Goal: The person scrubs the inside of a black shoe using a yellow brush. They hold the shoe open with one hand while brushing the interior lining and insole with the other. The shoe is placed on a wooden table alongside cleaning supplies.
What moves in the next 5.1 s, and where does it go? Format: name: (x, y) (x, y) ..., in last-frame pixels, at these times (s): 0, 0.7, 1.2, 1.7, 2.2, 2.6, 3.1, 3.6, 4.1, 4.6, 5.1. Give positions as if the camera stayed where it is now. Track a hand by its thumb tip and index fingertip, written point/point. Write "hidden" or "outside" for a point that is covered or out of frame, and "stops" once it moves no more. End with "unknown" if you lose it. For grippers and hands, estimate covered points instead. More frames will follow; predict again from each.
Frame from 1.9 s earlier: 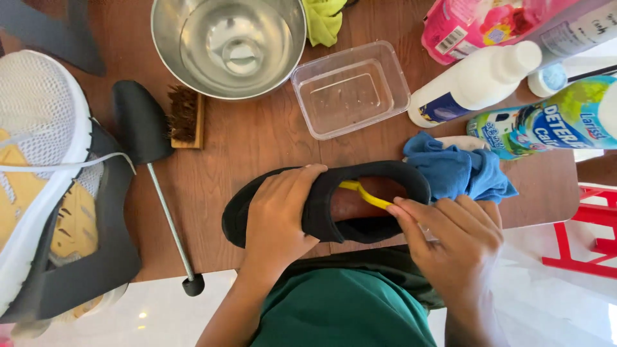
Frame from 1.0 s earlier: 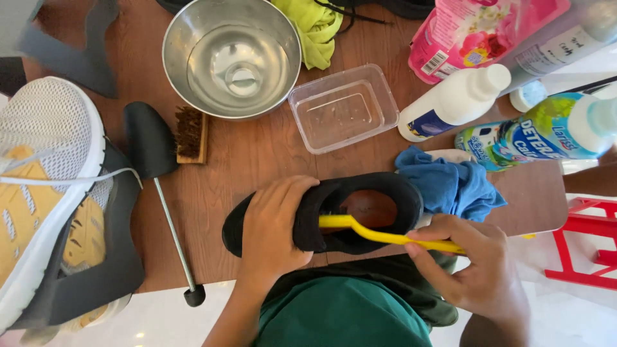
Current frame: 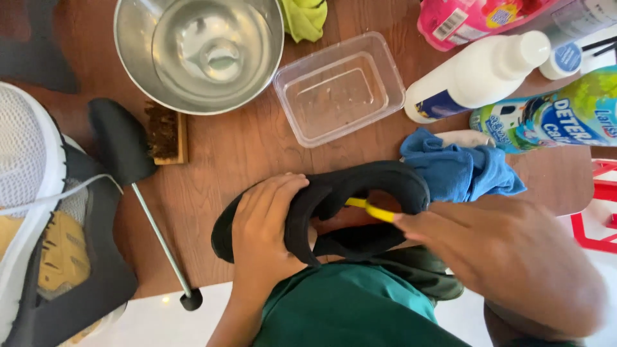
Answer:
black shoe: (323, 214) (320, 216) (315, 219) (327, 219) (332, 218) (330, 217) (335, 218) (335, 212) (333, 175) (331, 169) (321, 165)
yellow brush: (393, 218) (382, 223) (384, 195) (460, 218) (409, 204) (412, 197) (457, 219) (506, 188) (400, 129) (380, 116) (390, 118)
left hand: (318, 222)/(308, 182) (325, 232)/(309, 186) (326, 241)/(306, 187) (330, 256)/(312, 225) (362, 260)/(338, 240) (363, 258)/(336, 237) (357, 267)/(336, 227) (317, 247)/(282, 195) (336, 192)/(314, 148) (342, 176)/(324, 143) (340, 220)/(311, 153)
right hand: (425, 237)/(411, 226) (403, 235)/(394, 226) (395, 199)/(382, 188) (519, 213)/(486, 213) (418, 199)/(419, 191) (430, 184)/(435, 172) (488, 215)/(502, 211) (586, 225)/(584, 220) (432, 139)/(425, 136) (400, 131)/(395, 126) (419, 125)/(412, 124)

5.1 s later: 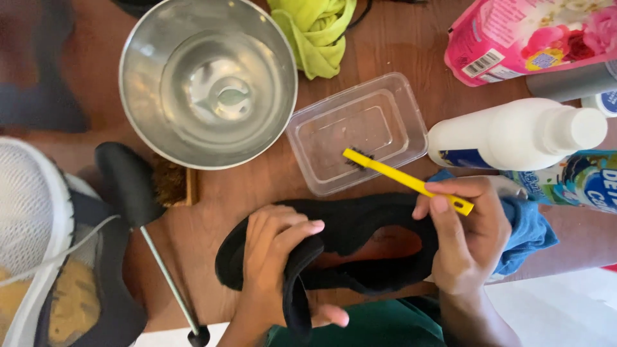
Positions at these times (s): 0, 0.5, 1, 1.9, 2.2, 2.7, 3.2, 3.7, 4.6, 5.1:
black shoe: (328, 246) (309, 315) (306, 305) (317, 296) (322, 285) (324, 288) (316, 309) (317, 327) (324, 314) (326, 309)
yellow brush: (407, 180) (461, 230) outside (270, 315) (282, 281) (284, 277) outside outside (287, 327) (306, 277)
left hand: (346, 320)/(318, 226) outside/(237, 270) (188, 293)/(251, 232) (183, 312)/(277, 229) (189, 302)/(275, 231) (192, 291)/(273, 211) (175, 327)/(286, 231) outside/(298, 258) (217, 342)/(285, 238) outside/(282, 223)
right hand: (440, 195)/(432, 188) (555, 261)/(511, 221) outside outside/(299, 304) (318, 274)/(289, 268) (302, 267)/(270, 294) outside outside (309, 300)/(302, 316) (316, 257)/(309, 257)

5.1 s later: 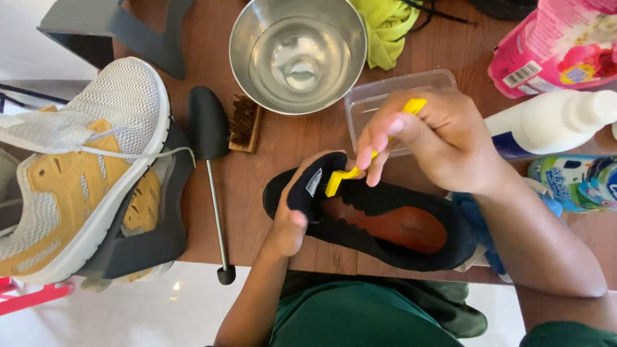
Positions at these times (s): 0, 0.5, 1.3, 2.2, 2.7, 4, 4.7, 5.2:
black shoe: (370, 218) (370, 221) (358, 209) (373, 220) (364, 227) (359, 229) (347, 209) (353, 208)
yellow brush: (374, 154) (344, 188) (375, 226) (406, 168) (498, 191) (408, 234) (399, 215) (439, 226)
left hand: (296, 218)/(338, 156) (278, 194)/(342, 161) (269, 202)/(345, 155) (277, 204)/(345, 163) (289, 224)/(337, 165) (370, 265)/(342, 251) (334, 223)/(339, 235) (341, 216)/(341, 234)
right hand: (393, 122)/(375, 149) (342, 194)/(335, 204) (421, 266)/(396, 249) (420, 152)/(388, 165) (566, 198)/(479, 181) (438, 242)/(417, 241) (411, 231)/(389, 228) (503, 266)/(461, 237)

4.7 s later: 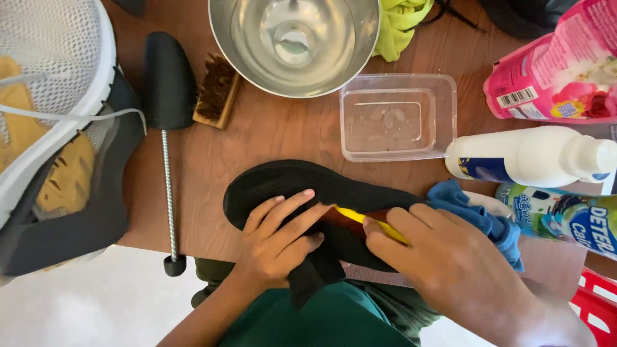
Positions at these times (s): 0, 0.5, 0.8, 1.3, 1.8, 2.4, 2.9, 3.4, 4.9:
black shoe: (330, 216) (334, 214) (335, 214) (328, 211) (331, 222) (346, 230) (348, 227) (339, 226) (346, 227)
yellow brush: (381, 227) (412, 236) (412, 230) (339, 214) (342, 219) (375, 244) (390, 238) (357, 238) (394, 243)
left hand: (314, 231)/(316, 242) (322, 222)/(318, 240) (323, 222)/(315, 239) (311, 230)/(321, 227) (286, 249)/(297, 205) (290, 260)/(287, 194) (301, 274)/(287, 189) (304, 275)/(284, 187) (308, 265)/(288, 189)
right hand: (391, 245)/(369, 239) (465, 284)/(431, 249) (468, 278)/(423, 239) (361, 238)/(343, 222) (379, 236)/(354, 225) (424, 270)/(392, 254) (431, 263)/(403, 237) (401, 263)/(370, 247) (437, 268)/(409, 249)

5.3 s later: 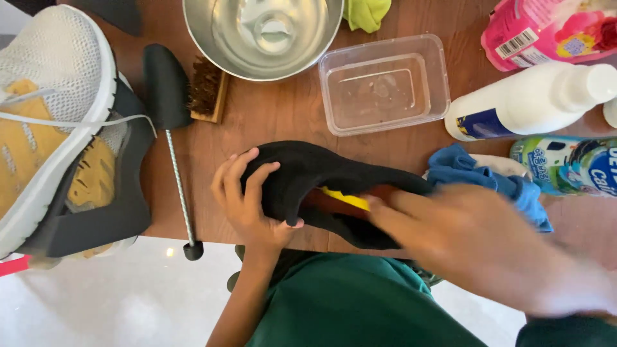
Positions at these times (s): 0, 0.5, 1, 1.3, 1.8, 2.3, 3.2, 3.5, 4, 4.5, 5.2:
black shoe: (333, 193) (332, 191) (332, 196) (332, 196) (343, 180) (340, 177) (339, 193) (338, 193) (339, 197) stops
yellow brush: (362, 203) (338, 203) (520, 179) (434, 148) (422, 134) (419, 126) (449, 137) (512, 225) (408, 212) (427, 214) (376, 226)
left hand: (301, 225)/(275, 164) (300, 218)/(274, 165) (307, 218)/(278, 179) (345, 269)/(354, 166) (375, 213)/(365, 163) (344, 187)/(361, 190) (349, 235)/(363, 181) (347, 240)/(358, 175) (353, 246)/(363, 183) (351, 253)/(364, 192) (353, 243)/(359, 188)
right hand: (400, 228)/(368, 210) (382, 221)/(349, 206) (598, 213)/(584, 179) (466, 195)/(471, 177) (437, 162)/(442, 153) (436, 152)/(436, 144) (521, 173)/(493, 155) (544, 236)/(557, 220) (404, 205)/(416, 215) (430, 214)/(445, 222) (363, 221)/(381, 233)

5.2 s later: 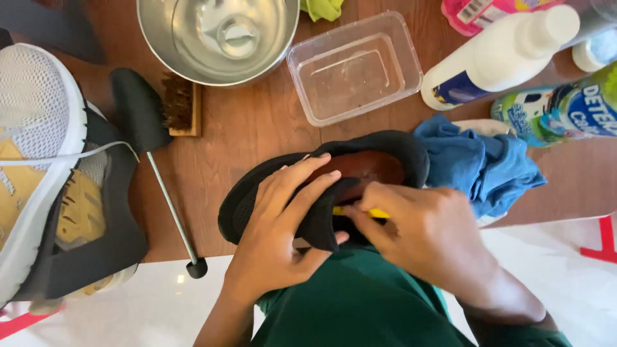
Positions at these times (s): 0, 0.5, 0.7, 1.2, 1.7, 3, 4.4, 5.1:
black shoe: (323, 191) (330, 194) (340, 203) (341, 212) (336, 211) (309, 196) (327, 219) (314, 201)
yellow brush: (364, 211) (410, 214) (451, 205) (440, 209) (432, 187) (329, 214) (352, 217) (331, 210)
left hand: (344, 231)/(339, 176) (344, 247)/(336, 191) (290, 263)/(325, 191) (333, 179)/(370, 160) (322, 239)/(322, 236) (238, 240)/(247, 164) (259, 222)/(250, 171) (251, 211)/(244, 166)
right hand: (351, 208)/(370, 217) (433, 211)/(431, 207) (508, 196)/(502, 201) (501, 226)/(487, 225) (471, 204)/(478, 176) (376, 231)/(339, 222) (409, 230)/(376, 236) (389, 220)/(346, 218)

